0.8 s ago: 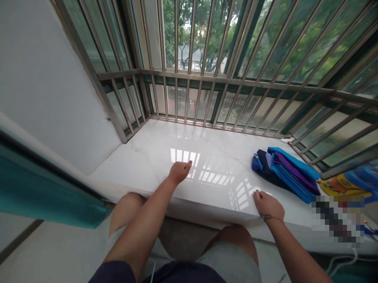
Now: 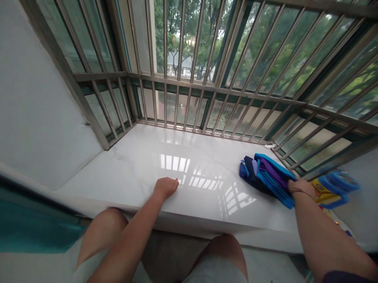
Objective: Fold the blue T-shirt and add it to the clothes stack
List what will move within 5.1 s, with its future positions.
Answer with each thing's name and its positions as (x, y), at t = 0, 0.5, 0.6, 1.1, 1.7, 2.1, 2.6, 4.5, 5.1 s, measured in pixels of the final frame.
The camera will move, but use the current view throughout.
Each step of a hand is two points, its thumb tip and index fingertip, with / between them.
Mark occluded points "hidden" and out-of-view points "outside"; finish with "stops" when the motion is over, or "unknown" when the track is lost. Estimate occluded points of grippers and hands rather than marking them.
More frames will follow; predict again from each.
blue T-shirt with small white logo: (276, 167) (219, 198) (214, 194) (213, 194) (207, 210) (183, 205) (177, 219) (207, 256) (142, 159)
left hand: (177, 179)/(173, 185) (177, 179)/(173, 185) (177, 179)/(173, 185) (210, 226)/(211, 207) (202, 191)/(205, 194) (174, 186)/(179, 186) (175, 197)/(176, 196) unknown
right hand: (290, 174)/(292, 177) (210, 199)/(208, 195) (198, 209)/(196, 204) (210, 206)/(208, 196) (208, 217)/(213, 199) (199, 217)/(199, 218) (181, 249)/(173, 239) (240, 222)/(229, 236) (227, 204)/(227, 197)

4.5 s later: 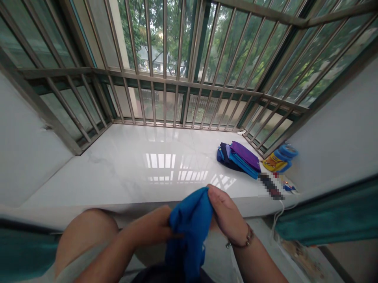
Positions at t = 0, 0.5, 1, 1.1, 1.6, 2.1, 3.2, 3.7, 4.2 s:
blue T-shirt with small white logo: (190, 228) (121, 158) stops
purple T-shirt with pink print: (246, 155) (246, 155) (246, 155) (246, 155) (246, 155) (242, 151) (176, 140) (177, 140) (172, 147)
right hand: (207, 189)/(202, 203) (207, 185)/(207, 180) (204, 185)/(205, 178) (205, 186)/(205, 178) (219, 159)/(225, 156) (229, 145)/(230, 148) (168, 142)/(167, 145) (172, 137)/(171, 139) (186, 133)/(189, 134)

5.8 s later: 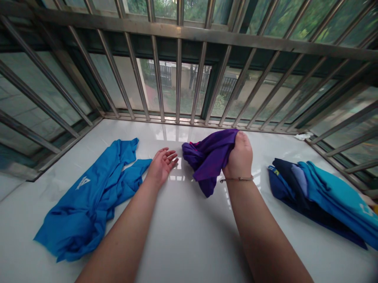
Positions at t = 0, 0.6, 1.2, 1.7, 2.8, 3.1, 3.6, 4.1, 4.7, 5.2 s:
purple T-shirt with pink print: (210, 157) (211, 169) (199, 183) (207, 148) (93, 181) stops
teal T-shirt with white print: (335, 193) (335, 193) (335, 193) (335, 193) (335, 193) (315, 176) (302, 167) (188, 156) (191, 162) (193, 161)
left hand: (168, 149)/(168, 148) (195, 191)/(191, 190) (184, 166)/(188, 170) (177, 152)/(180, 149) (189, 164)/(188, 163) (189, 163)/(188, 163) (189, 163)/(188, 161) (186, 157)/(186, 152) (189, 173)/(189, 163) (178, 168)/(182, 156)
right hand: (236, 130)/(229, 135) (232, 129)/(226, 135) (192, 148)/(193, 150) (207, 142)/(210, 136) (279, 179)/(313, 172) (281, 169)/(309, 162) (290, 157)/(288, 150) (197, 158)/(190, 164) (199, 157)/(191, 161) (203, 158)/(201, 156)

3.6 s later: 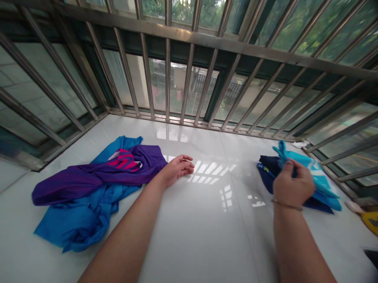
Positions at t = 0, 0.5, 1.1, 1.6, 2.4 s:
teal T-shirt with white print: (304, 169) (197, 155) (199, 161) (200, 160) (192, 162)
left hand: (192, 162)/(191, 160) (191, 156)/(190, 152) (192, 172)/(193, 162) (182, 166)/(186, 156) (169, 145)/(174, 145)
right hand: (289, 161)/(286, 155) (201, 158)/(193, 163) (203, 157)/(194, 161) (206, 158)/(204, 156) (201, 161)/(199, 153)

